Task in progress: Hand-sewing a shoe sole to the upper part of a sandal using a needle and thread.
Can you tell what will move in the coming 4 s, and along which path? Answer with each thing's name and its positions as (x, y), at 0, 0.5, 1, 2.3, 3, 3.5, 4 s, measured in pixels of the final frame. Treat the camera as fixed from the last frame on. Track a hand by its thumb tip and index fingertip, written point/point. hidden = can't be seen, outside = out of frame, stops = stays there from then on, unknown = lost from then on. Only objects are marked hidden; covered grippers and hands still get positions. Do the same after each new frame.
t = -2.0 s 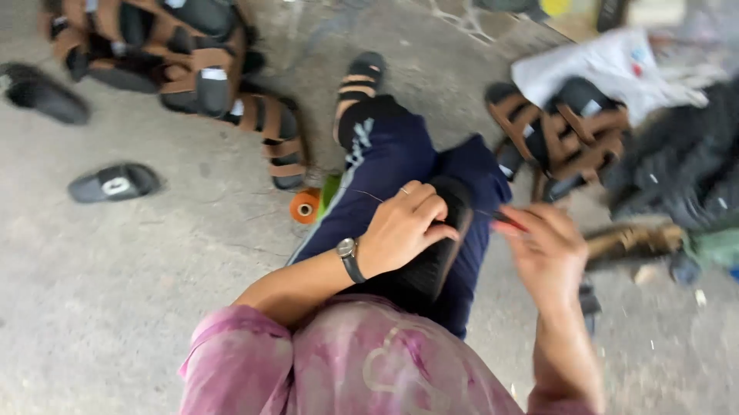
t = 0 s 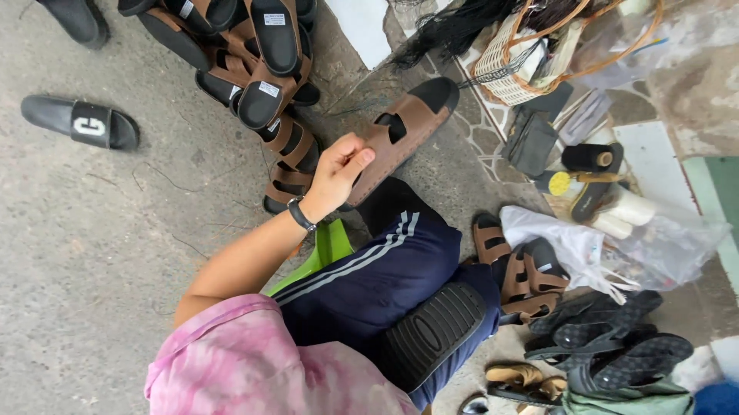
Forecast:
brown sandal with black footbed: (398, 136) (393, 135) (328, 33) hidden hidden hidden hidden
sewing awl needle: hidden hidden hidden hidden (429, 385) (394, 405) (399, 401)
left hand: (373, 150)/(368, 163) (374, 148)/(364, 161) (398, 84)/(384, 68) outside/(408, 330) (374, 406)/(408, 358) (380, 408)/(408, 358) (383, 409)/(411, 358)

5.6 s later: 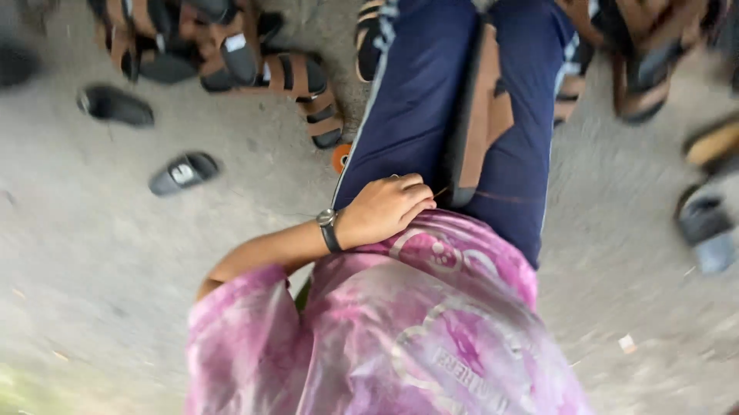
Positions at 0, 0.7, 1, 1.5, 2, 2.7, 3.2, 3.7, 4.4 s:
brown sandal with black treaded sole: (479, 115) (472, 98) (474, 95) (475, 93) (475, 92) (459, 84) (470, 91) (471, 95) (479, 74)
sewing awl needle: hidden (467, 180) (466, 178) (468, 180) (471, 180) (463, 175) (495, 173) (498, 189) (502, 213)
orange-brown sewing thread: (462, 190) (354, 188) (354, 188) (354, 188) (360, 185) (438, 190) (476, 182) (485, 184) (467, 191)
left hand: (432, 201)/(427, 199) (453, 196)/(450, 147) (453, 191)/(453, 148) (457, 188)/(455, 148) (458, 194)/(454, 152) (434, 189)/(424, 191) (463, 188)/(462, 166) (450, 199)/(444, 201) (420, 123)/(454, 133)

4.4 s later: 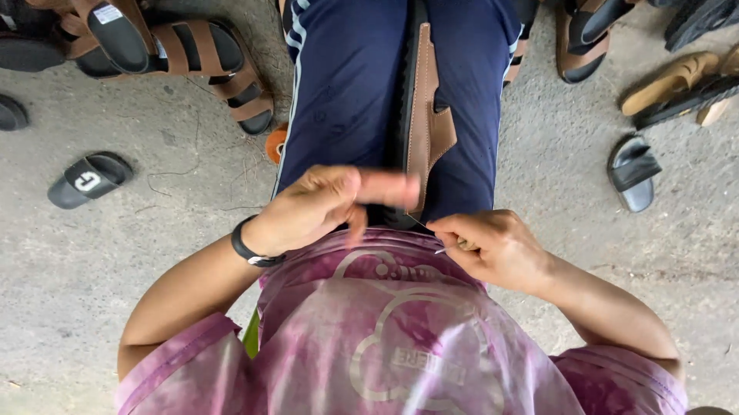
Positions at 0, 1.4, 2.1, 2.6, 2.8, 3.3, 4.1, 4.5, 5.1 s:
brown sandal with black treaded sole: (421, 118) (424, 109) (426, 139) (413, 148) (413, 146) (416, 145) (415, 140) (415, 140) (419, 135)
sewing awl needle: (453, 247) (413, 197) (416, 237) (412, 229) (413, 230) (433, 251) (454, 256) (431, 231) (424, 219)
orange-brown sewing thread: (416, 220) (291, 190) (297, 206) (295, 228) (281, 240) (442, 234) (418, 238) (377, 170) (306, 183)
left hand: (355, 183)/(397, 184) (406, 218)/(398, 173) (399, 250)/(396, 205) (382, 246)/(369, 236) (379, 242)/(383, 232) (407, 249)/(412, 251) (394, 209)/(403, 230) (366, 86)/(368, 132) (407, 227)/(399, 182)
right hand: (450, 235)/(433, 232) (424, 208)/(413, 193) (437, 248)/(411, 228) (418, 241)/(420, 225) (410, 241)/(409, 222) (457, 258)/(433, 249) (444, 252)/(430, 241) (433, 229)/(425, 212) (453, 227)/(420, 208)

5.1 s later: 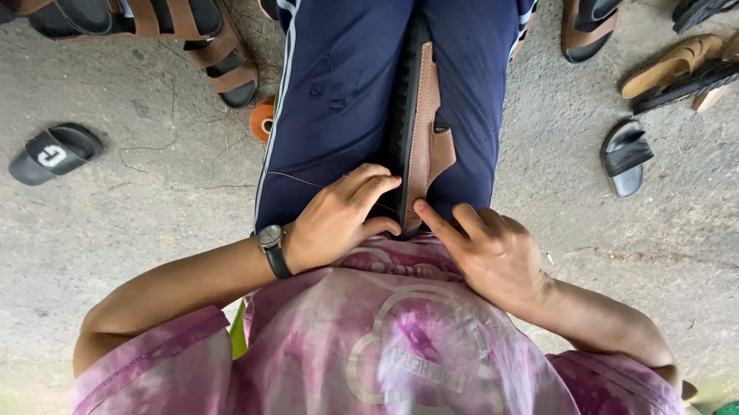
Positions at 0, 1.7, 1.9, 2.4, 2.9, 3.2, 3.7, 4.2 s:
brown sandal with black treaded sole: (421, 127) (417, 138) (417, 140) (422, 144) (420, 143) (424, 129) stops
sewing awl needle: (425, 219) (446, 246) (435, 236) (436, 240) (448, 250) (455, 256) (432, 208) (422, 205)
orange-brown sewing thread: (298, 179) (446, 219) (453, 214) (426, 237) (452, 217) (424, 237) (366, 159) (313, 159)
left hand: (406, 227)/(400, 180) (418, 259)/(397, 260) (419, 266)/(396, 263) (417, 261)/(397, 263) (407, 257)/(388, 219) (405, 208)/(412, 227) (361, 66)/(349, 70) (414, 219)/(408, 170)
right hand: (455, 228)/(421, 207) (478, 259)/(463, 249) (463, 242)/(444, 236) (466, 247)/(451, 243) (673, 212)/(670, 213) (451, 255)/(439, 232) (451, 218)/(431, 196) (454, 223)/(424, 201)

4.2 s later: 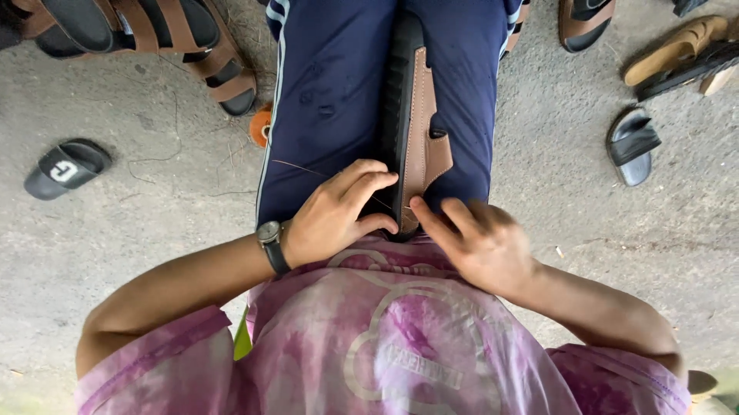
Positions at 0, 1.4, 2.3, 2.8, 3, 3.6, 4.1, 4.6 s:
brown sandal with black treaded sole: (416, 129) (414, 129) (418, 122) (416, 122) (410, 121) (419, 121) (412, 134) (417, 106)
sewing awl needle: (413, 209) hidden (422, 199) (408, 199) (416, 204) (436, 221) (536, 186) (452, 217)
orange-brown sewing thread: (303, 168) (448, 206) (303, 143) (302, 159) (380, 214) (433, 209) (449, 189) (380, 149)
left hand: (405, 223)/(397, 175) (407, 243)/(380, 206) (390, 193)/(390, 137) (410, 214)/(399, 163) (377, 222)/(384, 230) (416, 225)/(414, 225) (396, 245)/(382, 192) (376, 28)/(397, 86)
right hand: (446, 225)/(415, 205) (623, 195)/(603, 181) (454, 208)/(422, 191) (428, 205)/(414, 191) (421, 210)/(419, 193) (458, 231)/(445, 216) (560, 225)/(544, 207) (430, 211)/(418, 202)

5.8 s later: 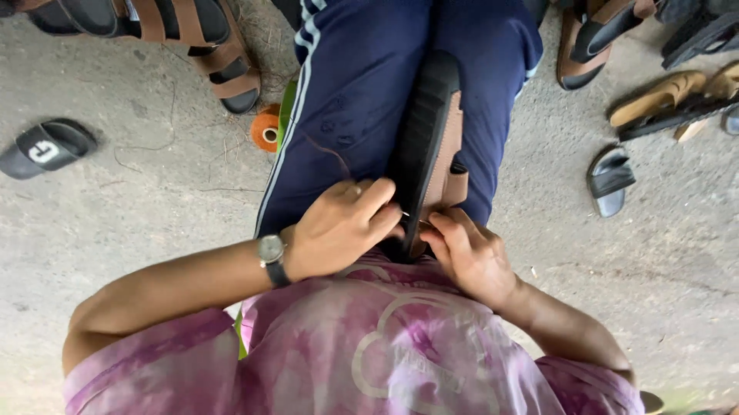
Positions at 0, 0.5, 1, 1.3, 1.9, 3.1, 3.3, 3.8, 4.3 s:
brown sandal with black treaded sole: (433, 159) (435, 156) (433, 160) (432, 163) (456, 146) (432, 157) (435, 155) (434, 156) (428, 162)
sewing awl needle: (423, 221) (436, 225) (450, 229) (460, 232) hidden (426, 216) (429, 219) (456, 250) hidden
orange-brown sewing thread: (333, 154) (443, 228) (465, 232) (387, 170) (415, 185) (486, 160) (485, 178) (482, 212) (435, 239)
left hand: (407, 216)/(387, 216) (427, 238)/(425, 210) (426, 265)/(410, 250) (407, 232)/(384, 234) (406, 93)/(388, 126) (411, 233)/(392, 210) (399, 238)/(401, 241) (423, 230)/(442, 224) (417, 251)/(398, 207)
right hand: (422, 232)/(431, 215) (480, 249)/(454, 226) (702, 256)/(658, 259) (440, 264)/(477, 205) (461, 233)/(451, 215) (427, 227)/(437, 210) (426, 232)/(436, 211) (484, 251)/(466, 236) (600, 236)/(585, 252)

